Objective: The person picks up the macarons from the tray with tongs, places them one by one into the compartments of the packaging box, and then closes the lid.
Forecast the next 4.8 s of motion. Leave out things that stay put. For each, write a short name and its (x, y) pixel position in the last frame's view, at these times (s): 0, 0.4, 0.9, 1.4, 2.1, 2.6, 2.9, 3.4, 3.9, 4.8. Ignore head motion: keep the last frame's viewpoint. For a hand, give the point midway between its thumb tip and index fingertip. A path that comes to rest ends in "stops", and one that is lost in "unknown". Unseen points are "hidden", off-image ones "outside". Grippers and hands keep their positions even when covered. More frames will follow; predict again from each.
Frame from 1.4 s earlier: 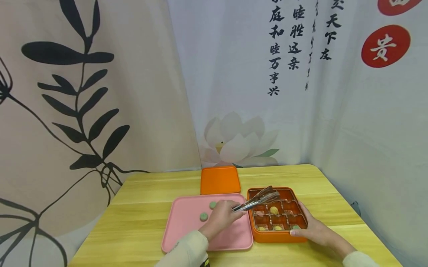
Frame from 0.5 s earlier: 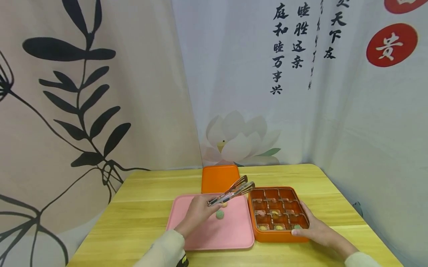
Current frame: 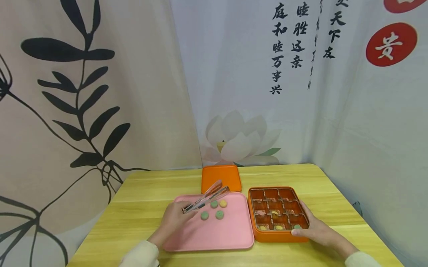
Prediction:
metal tongs: (205, 200) (188, 210) (184, 223) (185, 224) (185, 224) (187, 217) (197, 212) (223, 203) (252, 201) (271, 205)
green macaron: (205, 215) (205, 215) (205, 215) (205, 215) (204, 214) (205, 206) (216, 202) (241, 194) (269, 195) (291, 212)
left hand: (192, 209) (175, 220) (172, 231) (173, 236) (171, 236) (174, 229) (184, 222) (209, 213) (236, 211) (256, 212)

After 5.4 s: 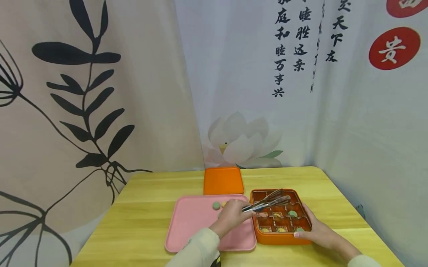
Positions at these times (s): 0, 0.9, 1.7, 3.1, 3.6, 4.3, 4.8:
metal tongs: (265, 203) (221, 199) (201, 218) (203, 220) (205, 217) (213, 212) (222, 206)
green macaron: (222, 216) (222, 216) (222, 216) (222, 214) (223, 209) (231, 203) (240, 200)
left hand: (249, 211) (207, 209) (189, 228) (189, 232) (189, 228) (199, 222) (208, 218)

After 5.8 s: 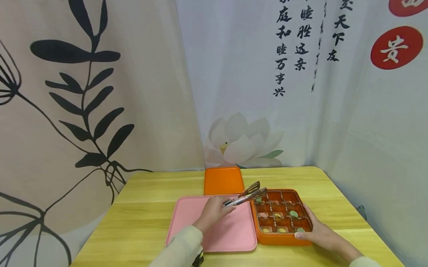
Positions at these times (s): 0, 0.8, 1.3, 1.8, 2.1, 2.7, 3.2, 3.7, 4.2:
metal tongs: (245, 197) (221, 191) (205, 197) (198, 207) (199, 212) (200, 213) (199, 212) (203, 207) (218, 201)
green macaron: (216, 206) (216, 206) (216, 206) (216, 206) (216, 206) (216, 205) (216, 204) (220, 198) (235, 193)
left hand: (230, 207) (207, 202) (193, 206) (185, 218) (185, 222) (186, 223) (185, 223) (189, 218) (204, 213)

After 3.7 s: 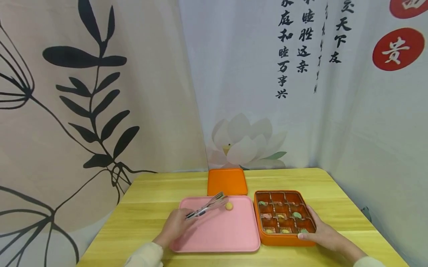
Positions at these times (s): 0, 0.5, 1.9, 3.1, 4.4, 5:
metal tongs: (207, 207) (222, 202) (262, 199) (215, 201) (213, 210) (214, 211)
green macaron: (223, 199) (238, 194) (277, 203) stops
left hand: (193, 218) (208, 213) (248, 208) (202, 211) (200, 220) (200, 221)

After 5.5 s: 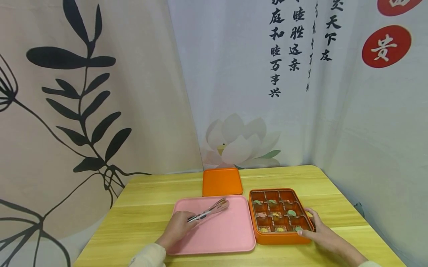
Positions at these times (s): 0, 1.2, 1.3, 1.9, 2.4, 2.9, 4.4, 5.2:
metal tongs: (208, 211) (238, 195) (245, 193) (269, 194) (249, 189) (224, 184) (138, 193) (129, 204)
yellow macaron: (224, 204) (254, 188) (262, 186) (285, 199) stops
left hand: (194, 222) (223, 205) (231, 204) (254, 203) (235, 200) (213, 195) (130, 205) (124, 214)

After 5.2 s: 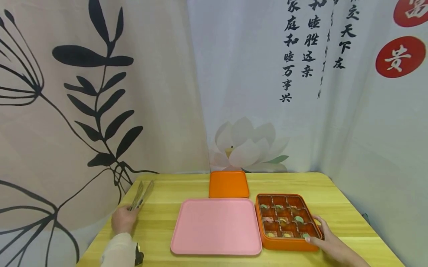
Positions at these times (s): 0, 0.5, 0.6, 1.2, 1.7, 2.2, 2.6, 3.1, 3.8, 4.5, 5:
left hand: (133, 211) (131, 212) (131, 211) (133, 212) (133, 202) (150, 185) (169, 178) (191, 176) (203, 182) (206, 185) (208, 187)
right hand: (305, 224) (305, 224) (305, 224) (305, 223) (305, 221) (300, 195) (281, 175) (258, 170) (246, 177) (244, 185) (243, 187)

